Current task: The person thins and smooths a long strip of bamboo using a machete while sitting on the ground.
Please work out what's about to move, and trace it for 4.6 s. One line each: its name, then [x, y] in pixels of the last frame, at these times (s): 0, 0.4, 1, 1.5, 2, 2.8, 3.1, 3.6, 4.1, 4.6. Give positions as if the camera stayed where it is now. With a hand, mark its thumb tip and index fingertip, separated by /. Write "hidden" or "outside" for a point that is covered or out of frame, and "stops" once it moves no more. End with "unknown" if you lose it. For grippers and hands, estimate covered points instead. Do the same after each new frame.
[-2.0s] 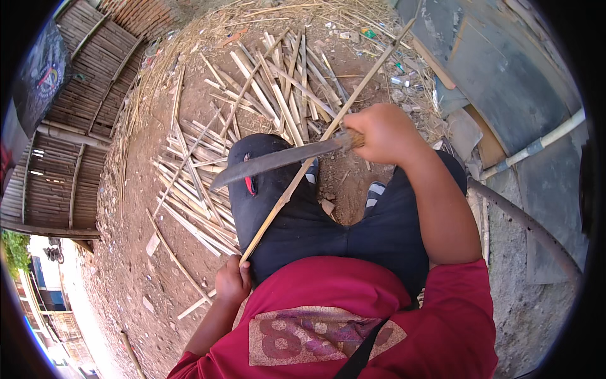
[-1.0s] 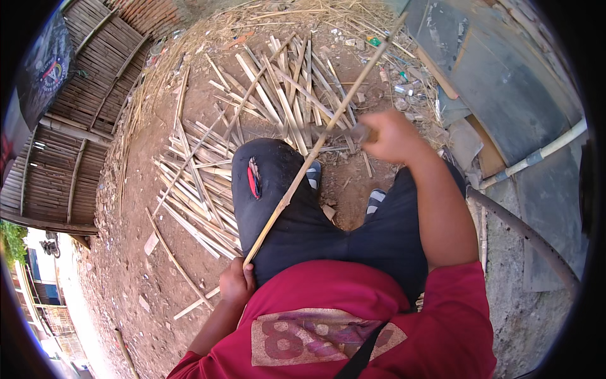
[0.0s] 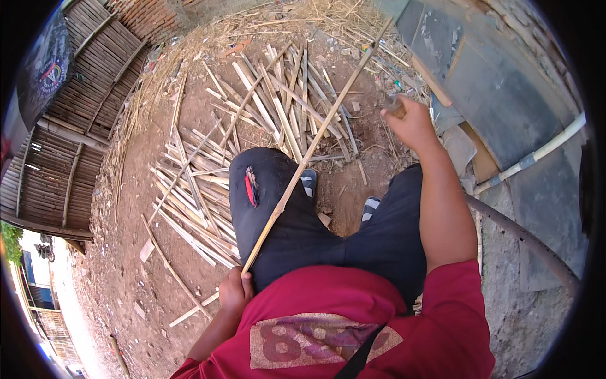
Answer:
machete with wooden handle: [369, 78] [360, 98] [325, 111] [355, 96] [364, 84] [343, 99] [318, 124] [411, 63] [343, 88] [338, 83]
long bamboo strip: [312, 148] [301, 149] [306, 158] [307, 160] [303, 165] [295, 166] [297, 161] [288, 158] stops
left hand: [247, 272]/[243, 274] [235, 275]/[232, 276] [227, 274]/[221, 272] [222, 271]/[216, 269] [217, 270]/[209, 268] [213, 274]/[204, 274] [213, 276]/[205, 278] [210, 282]/[205, 284] [213, 280]/[206, 281] [210, 279]/[202, 278]
right hand: [381, 119]/[386, 109] [382, 132]/[383, 122] [380, 130]/[383, 115] [389, 125]/[391, 114] [396, 122]/[395, 112] [386, 127]/[382, 109] [376, 137]/[369, 120] [407, 105]/[412, 100] [385, 125]/[385, 114] [381, 125]/[383, 114]

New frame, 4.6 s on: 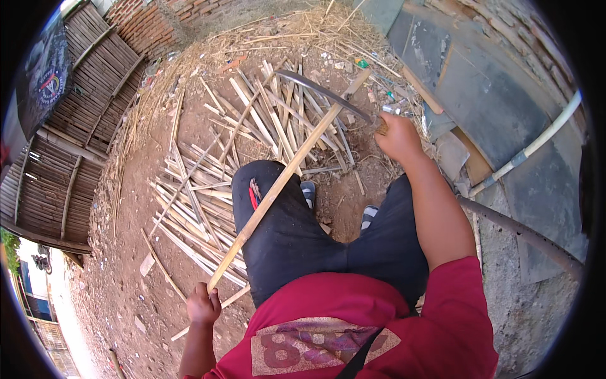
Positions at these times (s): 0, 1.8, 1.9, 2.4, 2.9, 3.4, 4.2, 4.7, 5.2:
machete with wooden handle: [336, 97] [324, 127] [348, 109] [347, 95] [347, 95] [373, 80] [298, 161] [280, 174] [308, 129]
left hand: [214, 289]/[207, 289] [214, 289]/[206, 289] [212, 288]/[205, 288] [210, 283]/[204, 283] [213, 279]/[206, 282] [210, 280]/[202, 284] [216, 280]/[210, 290] [227, 276]/[224, 289] [229, 275]/[226, 288]
right hand: [378, 135]/[379, 124] [378, 138]/[374, 126] [380, 136]/[377, 123] [382, 133]/[383, 121] [383, 132]/[385, 122] [394, 122]/[398, 114] [362, 153]/[360, 146] [342, 172]/[338, 163] [341, 162]/[338, 150]

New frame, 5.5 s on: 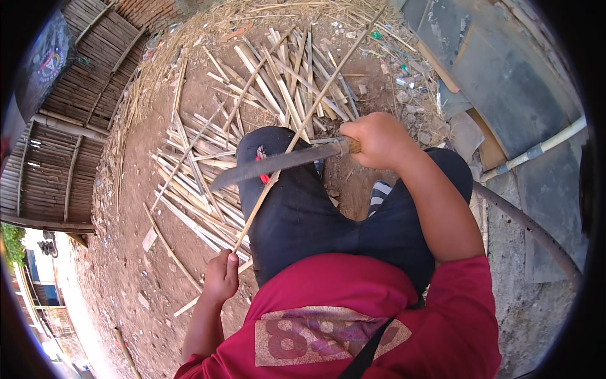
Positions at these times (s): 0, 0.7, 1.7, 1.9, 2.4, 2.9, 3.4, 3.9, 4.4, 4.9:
machete with wooden handle: [287, 159] [313, 94] [293, 157] [347, 78] [340, 68] [340, 73] [332, 84] [315, 98] [330, 95] [327, 101]
long bamboo strip: [298, 134] [298, 131] [313, 141] [311, 137] [311, 135] [308, 132] [308, 128] [306, 127] [316, 134] [319, 138]
left hand: [234, 252]/[231, 266] [238, 252]/[236, 266] [240, 253]/[239, 267] [239, 250]/[239, 267] [237, 248]/[241, 271] [235, 246]/[238, 269] [234, 245]/[239, 269] [234, 245]/[240, 270] [245, 252]/[241, 264] [247, 253]/[241, 262]
right hand: [354, 145]/[349, 130] [366, 129]/[364, 120] [355, 145]/[356, 129] [373, 118]/[378, 107] [373, 115]/[376, 101] [373, 117]/[377, 97] [371, 120]/[372, 108] [367, 127]/[365, 118] [373, 124]/[373, 111] [374, 124]/[374, 108]

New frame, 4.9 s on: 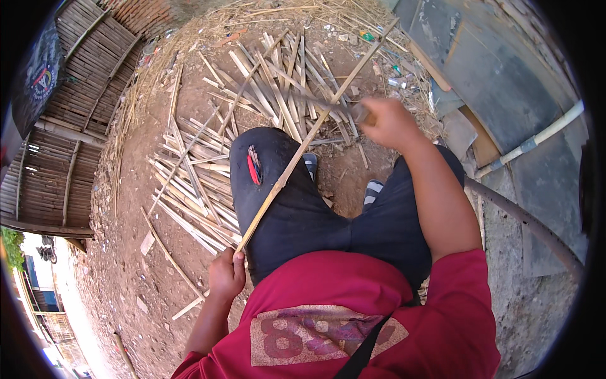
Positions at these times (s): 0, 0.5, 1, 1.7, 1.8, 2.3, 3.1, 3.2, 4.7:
machete with wooden handle: [314, 101] [308, 102] [297, 117] [296, 131] [355, 49] [348, 48] [289, 157] [292, 137] [301, 114]
long bamboo strip: [309, 138] [313, 140] [308, 134] [302, 134] [302, 130] [298, 129] [306, 132] [305, 131] [293, 129]
right hand: [361, 121]/[361, 106] [364, 121]/[367, 111] [360, 130]/[359, 119] [353, 131]/[352, 117] [372, 102]/[373, 91] [372, 103]/[375, 94] [355, 136]/[352, 126] [357, 132]/[356, 122] [358, 128]/[356, 115]

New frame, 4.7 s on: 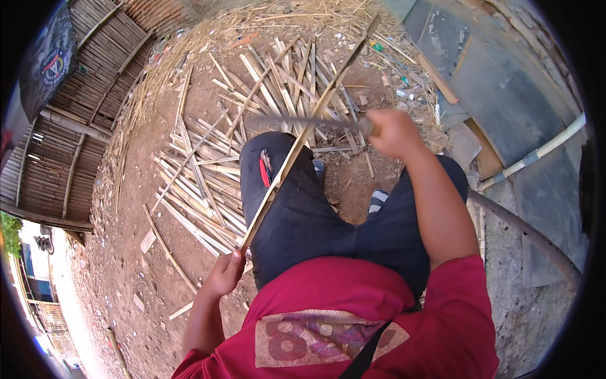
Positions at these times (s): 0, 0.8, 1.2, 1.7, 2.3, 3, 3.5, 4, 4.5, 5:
machete with wooden handle: [312, 121] [294, 149] [304, 136] [292, 148] [334, 108] [351, 92] [361, 82] [364, 57] [355, 71] [363, 62]
long bamboo strip: [304, 135] [315, 136] [319, 144] [321, 144] [321, 144] [322, 140] [318, 131] [314, 130] [307, 130] [308, 132]
left hand: [236, 250]/[241, 273] [247, 249]/[240, 261] [247, 250]/[238, 256] [247, 249]/[236, 255] [245, 246]/[234, 254] [244, 245]/[235, 254] [243, 244]/[238, 256] [244, 245]/[240, 256] [239, 245]/[243, 262] [237, 244]/[241, 266]
right hand: [368, 137]/[366, 124] [361, 151]/[358, 140] [364, 150]/[367, 137] [363, 156]/[360, 144] [367, 142]/[365, 133] [374, 127]/[378, 113] [379, 120]/[387, 107] [381, 114]/[387, 103] [377, 117]/[383, 104] [382, 114]/[388, 100]

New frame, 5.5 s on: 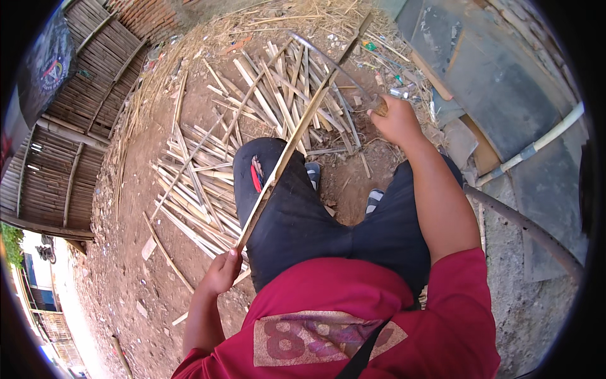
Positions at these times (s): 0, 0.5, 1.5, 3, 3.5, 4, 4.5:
machete with wooden handle: [341, 70] [336, 77] [337, 86] [304, 117] [294, 142] [290, 156] [286, 168]
right hand: [371, 115]/[375, 105] [368, 114]/[371, 105] [365, 120]/[368, 111] [359, 130]/[364, 124] [354, 137]/[357, 127] [352, 140]/[352, 130] [348, 152]/[349, 145]

